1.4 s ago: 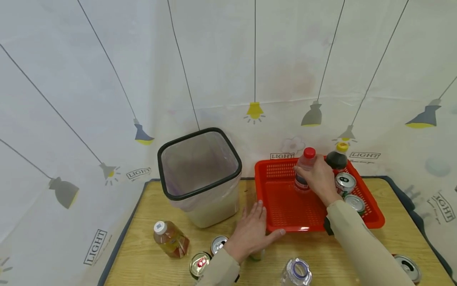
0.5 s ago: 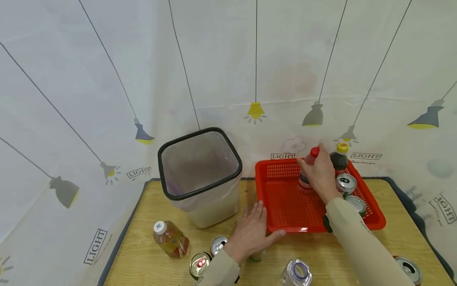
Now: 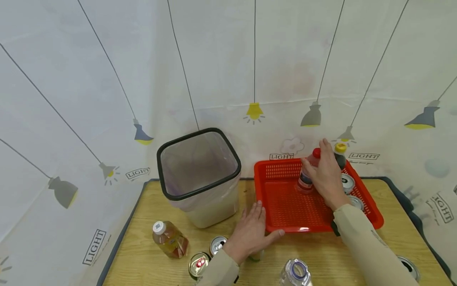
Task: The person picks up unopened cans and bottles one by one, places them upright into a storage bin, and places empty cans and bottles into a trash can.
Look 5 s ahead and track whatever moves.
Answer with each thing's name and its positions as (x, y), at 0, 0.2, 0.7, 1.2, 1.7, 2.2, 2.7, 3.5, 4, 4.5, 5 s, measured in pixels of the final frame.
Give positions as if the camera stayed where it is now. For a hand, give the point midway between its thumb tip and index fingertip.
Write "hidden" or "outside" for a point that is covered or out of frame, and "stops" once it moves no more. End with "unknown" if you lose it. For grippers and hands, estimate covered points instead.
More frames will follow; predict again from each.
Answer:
slim orange and green can: (256, 255) (256, 255) (256, 255) (256, 255) (256, 255) (253, 245) (252, 244) (268, 219) (301, 199) (315, 192) (312, 190)
left hand: (273, 213) (272, 213) (273, 213) (254, 213) (233, 222) (224, 224) (224, 224) (236, 223) (266, 226) (274, 231) (275, 233)
right hand: (309, 149) (310, 153) (307, 179) (283, 203) (258, 222) (247, 236) (248, 239) (266, 213) (297, 191) (310, 183) (308, 181)

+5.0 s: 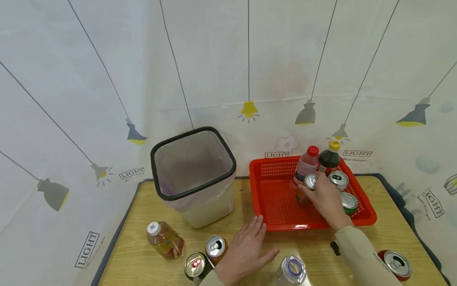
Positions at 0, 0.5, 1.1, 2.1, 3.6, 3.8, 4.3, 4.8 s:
right hand: (303, 179) (303, 183) (309, 191) (313, 198) (339, 208) stops

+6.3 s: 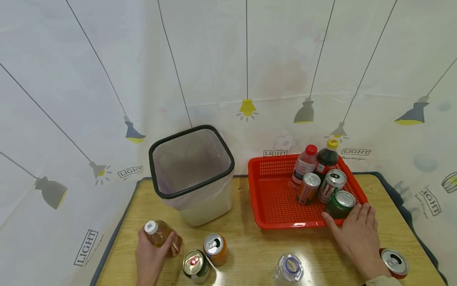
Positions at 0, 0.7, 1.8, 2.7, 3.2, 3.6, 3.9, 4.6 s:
white-capped bottle of amber drink: (162, 237) (154, 230) (223, 220) (295, 188) (294, 195) (294, 199) (294, 198) (289, 203)
left hand: (165, 225) (158, 220) (232, 211) (300, 183) (297, 190) (295, 195) (292, 191) (269, 204)

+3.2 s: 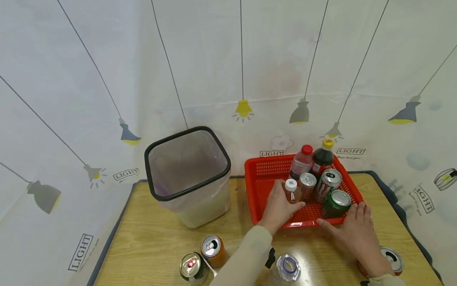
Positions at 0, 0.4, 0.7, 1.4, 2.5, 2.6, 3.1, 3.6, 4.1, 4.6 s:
white-capped bottle of amber drink: (291, 195) (290, 199) (290, 198) (286, 203) (285, 201) (286, 201) (305, 202) (314, 201) (312, 201) (309, 202)
left hand: (293, 190) (291, 195) (289, 191) (266, 204) (261, 208) (261, 208) unknown

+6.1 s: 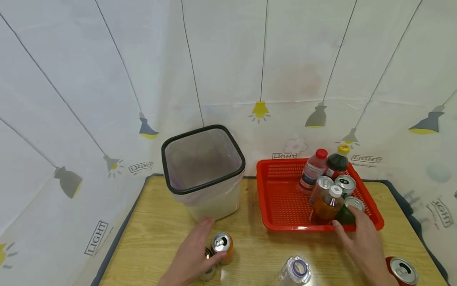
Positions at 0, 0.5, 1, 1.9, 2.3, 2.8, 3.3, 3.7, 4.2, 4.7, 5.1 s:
open orange soda can: (223, 247) (224, 246) (225, 245) (223, 234) (194, 189) (187, 153) (191, 167) (210, 180) stops
left hand: (221, 230) (228, 232) (229, 234) (227, 221) (200, 177) (189, 143) (195, 157) (193, 152) (180, 171) stops
right hand: (336, 210) (307, 193) (250, 173) unknown

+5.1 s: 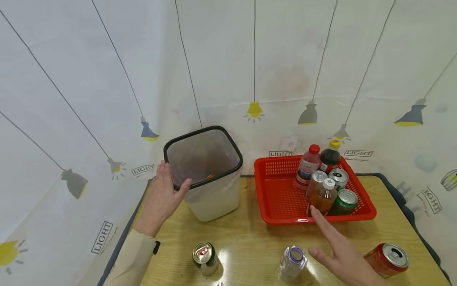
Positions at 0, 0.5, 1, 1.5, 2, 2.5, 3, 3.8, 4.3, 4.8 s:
clear uncapped plastic bottle: (293, 263) (293, 263) (291, 255) (275, 213) (264, 183) (242, 155) (223, 157) hidden hidden hidden
right hand: (303, 220) (289, 244) (284, 245) (272, 208) (263, 180) (244, 153) (222, 154) (227, 158) (253, 167) (292, 179)

